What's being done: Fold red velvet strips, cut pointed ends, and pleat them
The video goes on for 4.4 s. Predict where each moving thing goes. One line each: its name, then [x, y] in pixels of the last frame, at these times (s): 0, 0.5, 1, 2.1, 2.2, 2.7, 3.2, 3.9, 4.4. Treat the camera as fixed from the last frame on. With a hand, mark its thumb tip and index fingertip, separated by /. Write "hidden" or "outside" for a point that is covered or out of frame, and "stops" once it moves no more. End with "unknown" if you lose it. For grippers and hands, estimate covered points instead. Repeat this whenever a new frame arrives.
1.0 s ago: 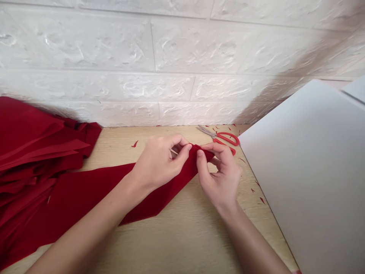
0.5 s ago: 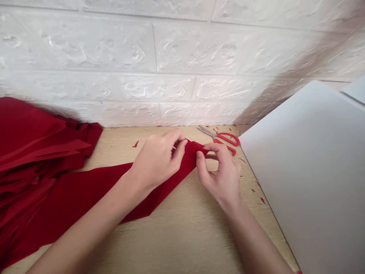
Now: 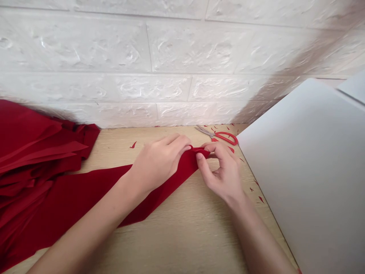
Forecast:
long red velvet strip: [98, 186] [95, 187] [94, 188] [98, 188] [95, 189] [93, 187] [93, 186] [89, 183] [95, 184]
left hand: [184, 145]/[186, 149] [183, 141]/[184, 145] [184, 142]/[184, 149] [181, 144]/[185, 152] [180, 143]/[183, 152] [179, 148]/[179, 154] [185, 150]/[183, 158] [175, 145]/[179, 149] [180, 151]/[185, 157]
right hand: [199, 153]/[202, 157] [202, 148]/[209, 144] [206, 149]/[214, 140] [195, 147]/[193, 158] [193, 148]/[195, 161] [190, 156]/[189, 165] [189, 159]/[185, 162] [191, 158]/[188, 163] [197, 155]/[195, 161]

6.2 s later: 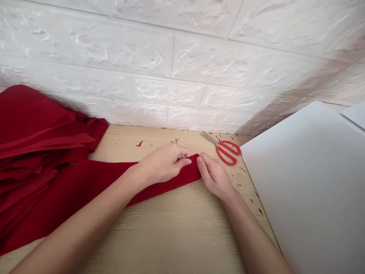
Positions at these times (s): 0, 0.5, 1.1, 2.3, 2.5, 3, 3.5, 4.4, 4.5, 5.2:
left hand: [191, 161]/[179, 167] [191, 159]/[183, 167] [194, 156]/[192, 164] [191, 155]/[188, 158] [190, 155]/[188, 159] [193, 154]/[190, 160] [196, 156]/[193, 161] [193, 154]/[192, 162] [192, 151]/[190, 159] [185, 141]/[180, 153]
right hand: [197, 158]/[202, 170] [196, 159]/[200, 170] [200, 156]/[199, 156] [197, 156]/[194, 156] [196, 156]/[194, 156] [197, 157]/[196, 155] [198, 157]/[196, 157] [196, 156]/[196, 156] [196, 156]/[198, 154] [198, 155]/[201, 151]

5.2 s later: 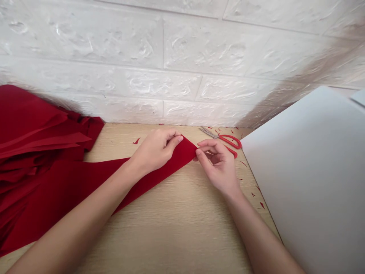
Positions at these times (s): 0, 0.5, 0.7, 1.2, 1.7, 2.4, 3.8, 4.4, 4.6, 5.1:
long red velvet strip: [96, 179] [94, 179] [95, 178] [95, 178] [95, 177] [87, 178] [94, 176] [97, 176] stops
left hand: [181, 136]/[177, 149] [181, 136]/[181, 144] [185, 140]/[184, 145] [185, 142]/[188, 140] [186, 141]/[187, 145] [176, 146]/[191, 142] [181, 137]/[182, 147] [182, 134]/[176, 146] [182, 134]/[174, 147] [190, 150]/[194, 150]
right hand: [195, 150]/[199, 146] [193, 151]/[201, 142] [193, 151]/[201, 141] [193, 150]/[198, 144] [192, 150]/[198, 153] [197, 148]/[201, 151] [196, 148]/[198, 151] [197, 147]/[199, 150] [197, 147]/[199, 150] [191, 154]/[193, 154]

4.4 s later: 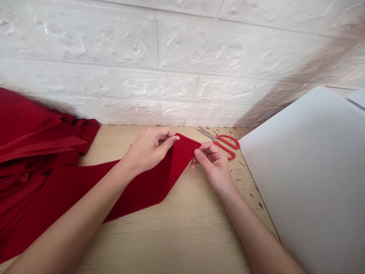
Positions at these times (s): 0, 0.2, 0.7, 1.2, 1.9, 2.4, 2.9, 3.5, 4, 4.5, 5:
left hand: [178, 136]/[173, 149] [179, 136]/[172, 150] [188, 152]/[191, 152] [185, 149]/[187, 153] [187, 145]/[190, 148] [188, 151]/[193, 150] [187, 151]/[195, 154] [189, 155]/[184, 147] [187, 152]/[181, 146] [182, 143]/[180, 149] [181, 142]/[184, 135]
right hand: [194, 149]/[197, 152] [195, 149]/[197, 152] [188, 157]/[190, 156] [188, 157]/[190, 156] [191, 153]/[195, 157] [194, 150]/[197, 156] [194, 150]/[195, 153] [201, 146]/[202, 153] stops

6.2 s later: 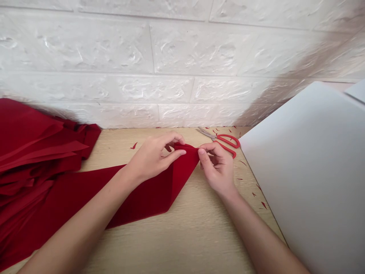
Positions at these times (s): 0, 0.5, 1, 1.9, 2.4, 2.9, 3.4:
long red velvet strip: [94, 185] [94, 184] [95, 184] [94, 185] [91, 187] [86, 189] [86, 192]
left hand: [184, 151]/[183, 148] [185, 151]/[177, 147] [181, 145]/[179, 147] [180, 145]/[182, 146] [179, 145]/[181, 147] [177, 142]/[178, 145] [180, 146]/[183, 150]
right hand: [198, 149]/[198, 154] [199, 149]/[198, 153] [199, 148]/[198, 153] [199, 149]/[199, 153] [198, 148]/[199, 151] [198, 148]/[197, 150] [195, 143]/[193, 144]

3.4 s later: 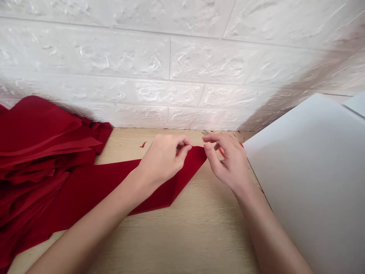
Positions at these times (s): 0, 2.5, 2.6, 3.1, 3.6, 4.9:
long red velvet strip: [107, 183] [120, 174] [122, 175] [120, 177] stops
left hand: [190, 146]/[192, 150] [101, 165]/[113, 159] [118, 165]/[125, 156] [213, 182]/[201, 152] [208, 174]/[196, 150] [208, 171]/[201, 148]
right hand: [204, 144]/[202, 145] [205, 147]/[206, 153] [205, 147]/[205, 153] [206, 148]/[206, 154] [205, 146]/[206, 153] [207, 149]/[205, 149]

